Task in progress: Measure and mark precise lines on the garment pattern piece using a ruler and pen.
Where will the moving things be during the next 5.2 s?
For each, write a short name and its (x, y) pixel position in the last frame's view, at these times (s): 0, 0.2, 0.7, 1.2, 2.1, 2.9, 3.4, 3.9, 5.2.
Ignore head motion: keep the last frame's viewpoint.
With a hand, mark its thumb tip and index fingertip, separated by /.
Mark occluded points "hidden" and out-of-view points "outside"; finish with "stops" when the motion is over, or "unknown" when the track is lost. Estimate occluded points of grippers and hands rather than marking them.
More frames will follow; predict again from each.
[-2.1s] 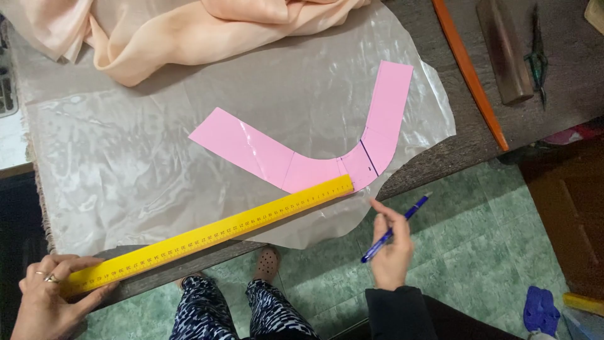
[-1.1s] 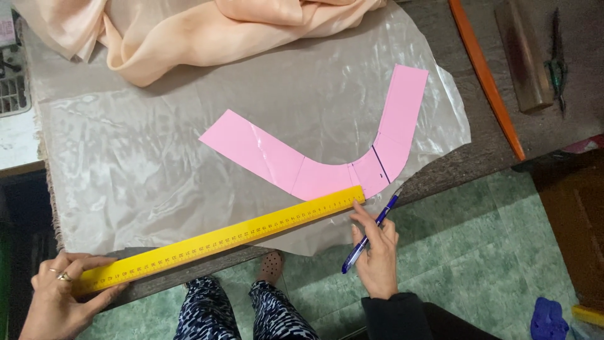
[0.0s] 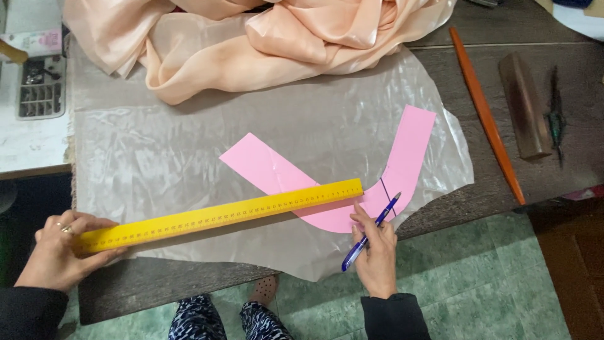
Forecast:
yellow ruler: (220, 215) (219, 218) (224, 218) (226, 218) (248, 212) (246, 214) (247, 214) (241, 215) (221, 220)
blue pen: (371, 231) (372, 230) (376, 226) (373, 223) (382, 214) (389, 212) (394, 210) (392, 217) (389, 202)
left hand: (120, 257)/(115, 228) (123, 256)/(117, 230) (130, 254)/(124, 227) (133, 253)/(129, 227) (34, 254)/(41, 245) (90, 244)/(98, 240) (97, 241)/(102, 240) (102, 240)/(106, 239) (85, 247)/(84, 246)
right hand: (354, 230)/(353, 209) (355, 229)/(351, 214) (363, 225)/(359, 212) (360, 223)/(359, 200) (368, 220)/(364, 203) (375, 215)/(370, 206) (378, 215)/(377, 207) (379, 221)/(374, 206) (380, 201)/(383, 196)

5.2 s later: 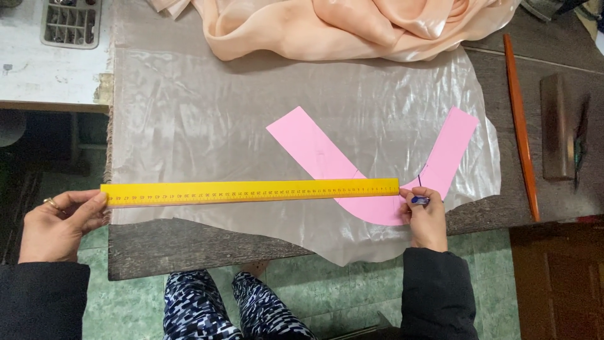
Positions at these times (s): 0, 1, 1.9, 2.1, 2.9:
yellow ruler: (251, 192) (259, 214) (260, 222) (256, 227) (280, 224)
blue pen: (420, 199) (432, 222) (432, 234) (430, 239) (439, 234)
left hand: (102, 197)/(101, 196) (96, 229)/(97, 225) (105, 236)/(105, 231) (103, 239)/(101, 235) (114, 239)/(117, 234)
right hand: (411, 197)/(414, 193) (416, 216)/(422, 211) (419, 224)/(423, 222) (420, 227)/(421, 229) (427, 221)/(431, 223)

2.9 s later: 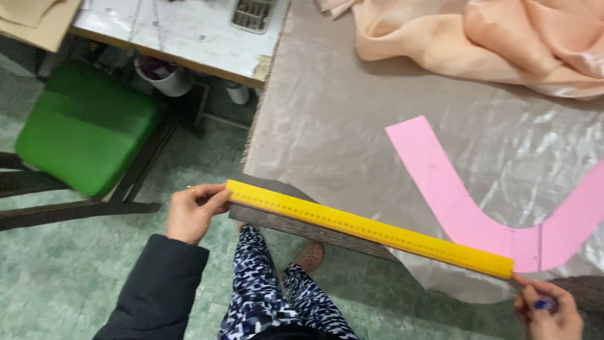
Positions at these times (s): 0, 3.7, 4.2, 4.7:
yellow ruler: (363, 229) (351, 222) (352, 223) (372, 234)
left hand: (227, 193)/(229, 190) (242, 200)/(241, 194) (241, 200)/(241, 194) (238, 203)/(237, 200)

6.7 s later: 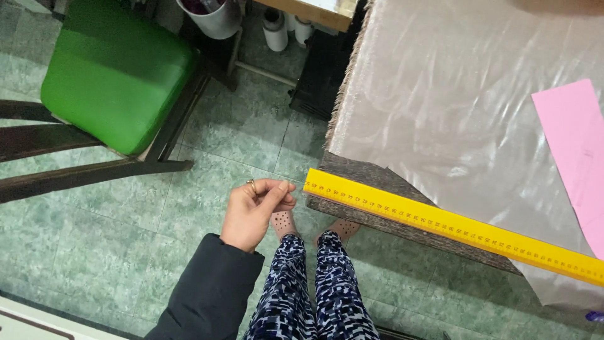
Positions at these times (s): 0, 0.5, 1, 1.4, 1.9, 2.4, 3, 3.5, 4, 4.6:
yellow ruler: hidden (472, 231) (473, 230) (476, 229) (470, 227) (453, 233) (422, 227) (424, 220) (431, 225) (436, 226)
left hand: (285, 184)/(290, 188) (309, 187)/(309, 184) (310, 187)/(309, 185) (310, 186)/(310, 184) (310, 186)/(309, 184) (363, 199)/(368, 196) (555, 290)/(553, 287) (538, 281)/(573, 274) (533, 286)/(581, 281) (529, 287)/(586, 282)

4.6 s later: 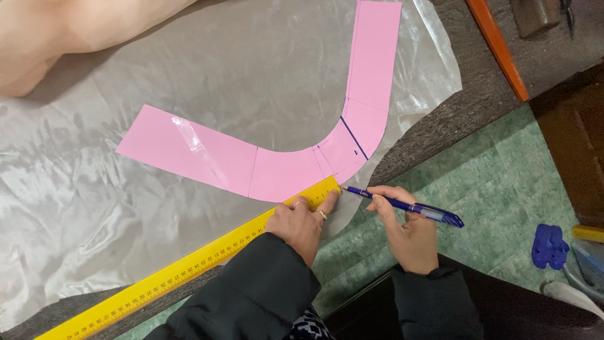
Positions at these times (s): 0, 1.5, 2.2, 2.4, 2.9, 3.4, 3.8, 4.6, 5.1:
yellow ruler: (177, 272) (170, 272) (170, 272) (170, 272) (170, 273) (170, 281) (213, 253) (219, 251) (218, 250)
blue pen: (403, 206) (401, 196) (404, 195) (404, 195) (407, 204) (352, 216) (364, 210) (387, 188) (389, 183)
left hand: (303, 234)/(332, 194) (303, 232)/(330, 192) (304, 232)/(331, 192) (304, 234)/(330, 193) (307, 234)/(330, 192) (270, 251)/(276, 223) outside outside/(56, 339) outside/(58, 335)
right hand: (374, 197)/(368, 193) (373, 189)/(365, 188) (375, 189)/(366, 189) (373, 188)/(366, 187) (384, 189)/(369, 181) (342, 216)/(330, 198) (355, 209)/(341, 195) (372, 186)/(368, 176) (379, 180)/(369, 176)

